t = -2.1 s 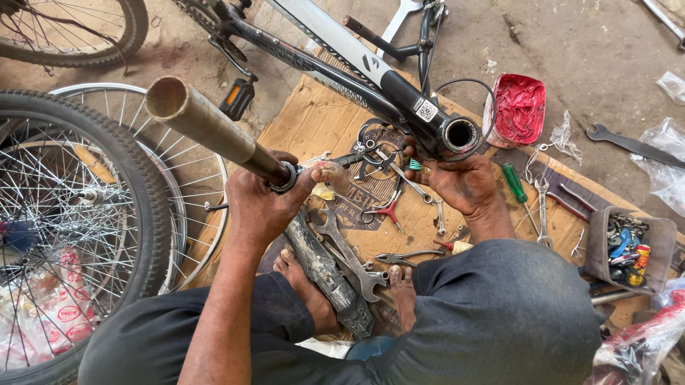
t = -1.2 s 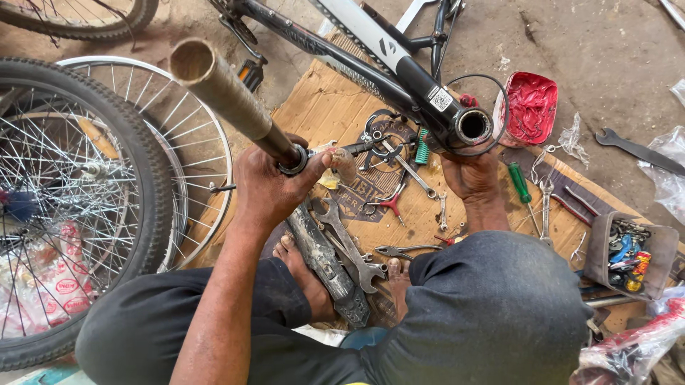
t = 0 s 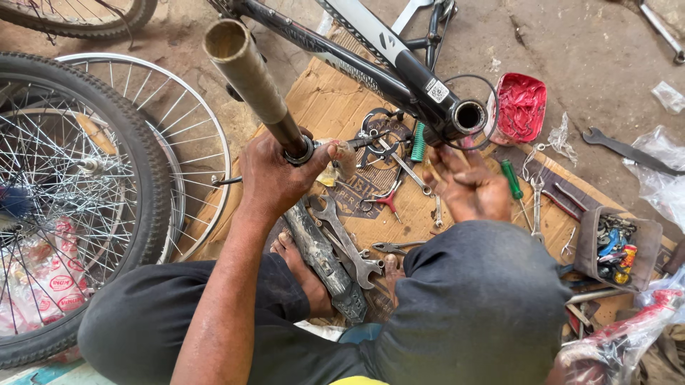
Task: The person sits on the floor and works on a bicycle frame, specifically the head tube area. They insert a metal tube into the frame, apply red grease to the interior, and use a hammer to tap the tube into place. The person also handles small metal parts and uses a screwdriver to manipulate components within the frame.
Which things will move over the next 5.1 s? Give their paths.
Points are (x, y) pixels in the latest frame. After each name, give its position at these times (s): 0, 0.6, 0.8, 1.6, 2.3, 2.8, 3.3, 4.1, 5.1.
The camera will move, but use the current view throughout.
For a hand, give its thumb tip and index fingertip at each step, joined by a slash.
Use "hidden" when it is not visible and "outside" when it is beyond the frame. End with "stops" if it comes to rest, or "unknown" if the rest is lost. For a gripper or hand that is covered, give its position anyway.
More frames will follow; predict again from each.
bicycle fork with metal steerer tube: (289, 137) (302, 143) (308, 146) (310, 147) (311, 146) (300, 147) (270, 161) (275, 151) (294, 141)
left hand: (335, 147)/(303, 154) (344, 150)/(312, 158) (348, 154)/(318, 161) (351, 156)/(320, 157) (351, 155)/(321, 158) (341, 155)/(316, 151) (318, 164)/(298, 151) (324, 153)/(305, 141) (331, 154)/(305, 161)
right hand: (460, 175)/(460, 139) (434, 180)/(442, 154) (418, 187)/(432, 154) (409, 168)/(425, 133) (433, 175)/(435, 147) (526, 153)/(536, 131) (544, 127)/(531, 108) (552, 110)/(547, 91) (489, 107)/(447, 119)

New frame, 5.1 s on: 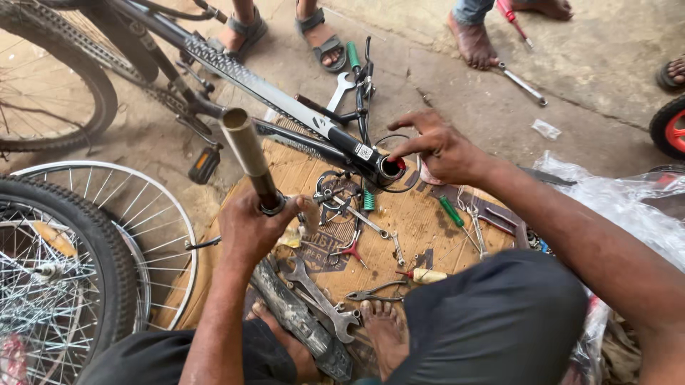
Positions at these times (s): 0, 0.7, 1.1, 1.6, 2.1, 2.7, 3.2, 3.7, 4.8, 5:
bicycle fork with metal steerer tube: (268, 196) (265, 190) (266, 188) (274, 187) (317, 229) (328, 237) (322, 207) (335, 191) (315, 169) (292, 166)
left hand: (302, 202)/(279, 212) (296, 196)/(270, 207) (294, 194)/(272, 205) (301, 191)/(282, 201) (330, 247)/(312, 239) (335, 257)/(319, 238) (336, 224)/(312, 224) (349, 202)/(323, 198) (325, 197)/(304, 193) (316, 180)/(294, 184)
right hand: (423, 150)/(393, 162) (422, 187)/(399, 170) (434, 159)/(406, 161) (411, 214)/(387, 182) (370, 245)/(327, 195) (379, 267)/(324, 254) (357, 234)/(363, 155) (370, 217)/(418, 148) (312, 205)/(299, 146) (350, 224)/(337, 202)

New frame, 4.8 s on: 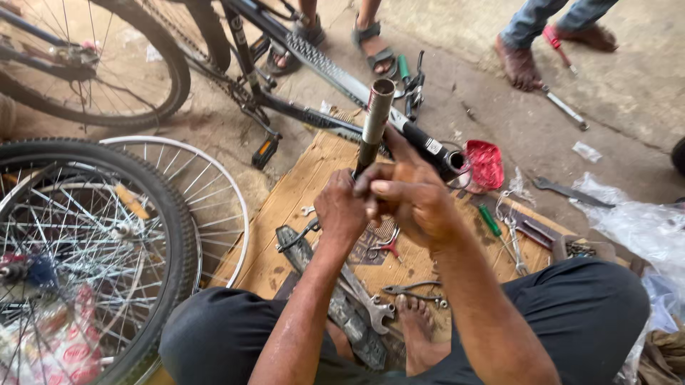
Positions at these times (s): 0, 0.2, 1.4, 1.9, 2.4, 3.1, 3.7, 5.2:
bicycle fork with metal steerer tube: (365, 163) (346, 157) (365, 173) (372, 187) (376, 199) (404, 234) (396, 246) (401, 257)
left hand: (372, 190)/(353, 185) (367, 173)/(345, 175) (379, 190)/(356, 186) (385, 205)/(360, 201) (381, 229)/(375, 210) (411, 266)/(410, 226) (398, 266)/(394, 237) (396, 271)/(389, 207)
right hand: (384, 184)/(374, 131) (395, 217)/(382, 196) (446, 204)/(479, 165) (421, 127)/(426, 48) (446, 199)/(441, 166) (371, 241)/(366, 235) (383, 210)/(384, 197) (364, 229)/(352, 203)

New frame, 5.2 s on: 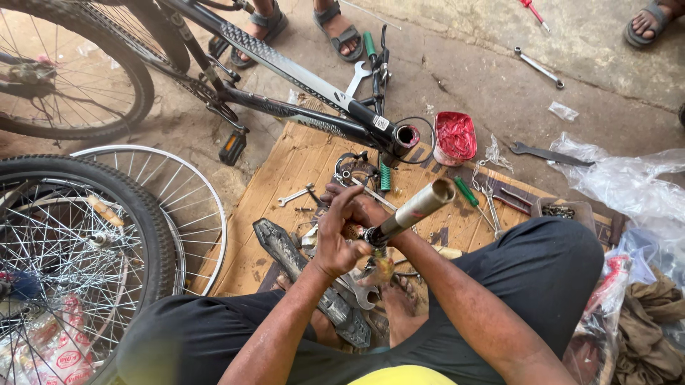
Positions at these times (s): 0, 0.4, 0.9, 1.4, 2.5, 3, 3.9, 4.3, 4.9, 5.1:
bicycle fork with metal steerer tube: (381, 233) (399, 213) (493, 242) (486, 219) (415, 202) (409, 202) (399, 192) (404, 187) (389, 166) (391, 169)
black and silver bicycle frame: (276, 70) (276, 70) (258, 62) (247, 43) outside outside outside outside outside outside
left hand: (369, 247)/(361, 185) (344, 163)/(357, 158) (326, 106)/(333, 103) (324, 81)/(339, 91) outside outside outside outside (285, 19)/(305, 22) (292, 30)/(313, 31)
right hand: (343, 210)/(331, 186) (353, 202)/(355, 180) (422, 216)/(434, 170) (434, 201)/(447, 170) (398, 205)/(403, 180) (407, 188)/(409, 179) (400, 185)/(402, 176) (408, 178)/(409, 165) (397, 161)/(391, 154) (401, 165)/(393, 152)

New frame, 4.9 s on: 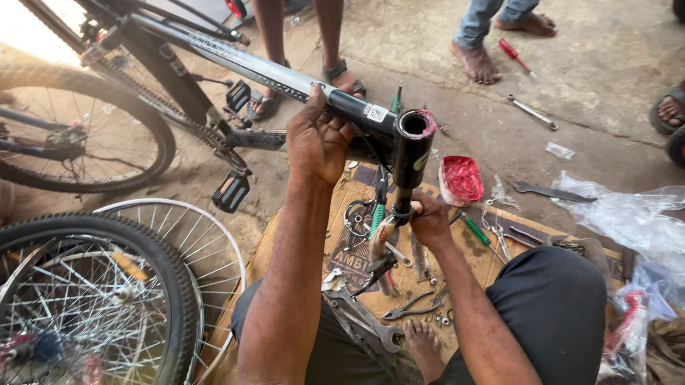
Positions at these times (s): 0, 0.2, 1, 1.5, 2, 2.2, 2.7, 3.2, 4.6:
bicycle fork with metal steerer tube: (401, 210) (403, 212) (397, 215) (394, 222) (392, 221) (394, 217) (392, 211) (394, 212) (411, 189)
black and silver bicycle frame: (241, 70) (249, 77) (250, 91) (251, 95) (252, 92) (250, 95) (255, 96) (258, 98) (270, 132)
left hand: (311, 90)/(327, 91) (317, 98)/(334, 98) (319, 103)/(333, 105) (317, 107)/(332, 111) (317, 106)/(333, 111) (322, 114)/(336, 119) (329, 120)/(343, 126) (343, 123)/(325, 126) (361, 162)/(354, 137)
right hand: (408, 204)/(403, 198) (412, 208)/(404, 197) (411, 202)/(403, 191) (406, 203)/(398, 201) (407, 202)/(400, 198) (405, 199)/(400, 200) (406, 194)/(402, 184) (417, 201)/(423, 178) (476, 205)/(485, 167)

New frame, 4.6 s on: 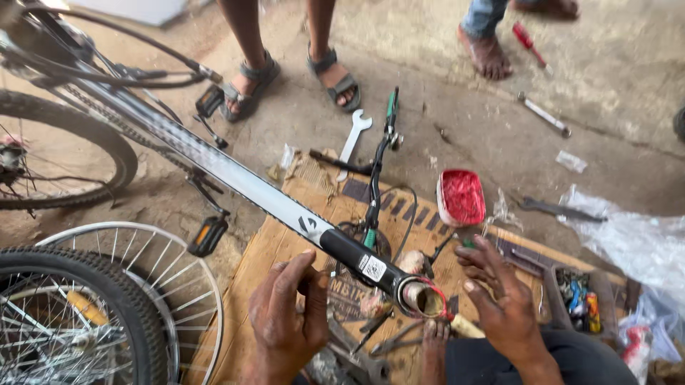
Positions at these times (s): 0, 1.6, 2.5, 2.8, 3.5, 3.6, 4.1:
black and silver bicycle frame: (219, 173) (219, 173) (229, 138) (240, 134) stops
black threaded headset ring: hidden hidden (365, 286) (362, 268) (357, 265) (352, 280) (355, 286)
left hand: (322, 273)/(309, 250) (352, 280)/(332, 264) (320, 271)/(314, 231) (324, 274)/(316, 237) (332, 267)/(323, 228) (333, 267)/(324, 228) (325, 265)/(321, 226)
right hand: (468, 285)/(479, 239) outside (388, 298)/(315, 244) (388, 281)/(303, 232) (383, 282)/(310, 242) (371, 300)/(301, 267) (336, 309)/(317, 250)

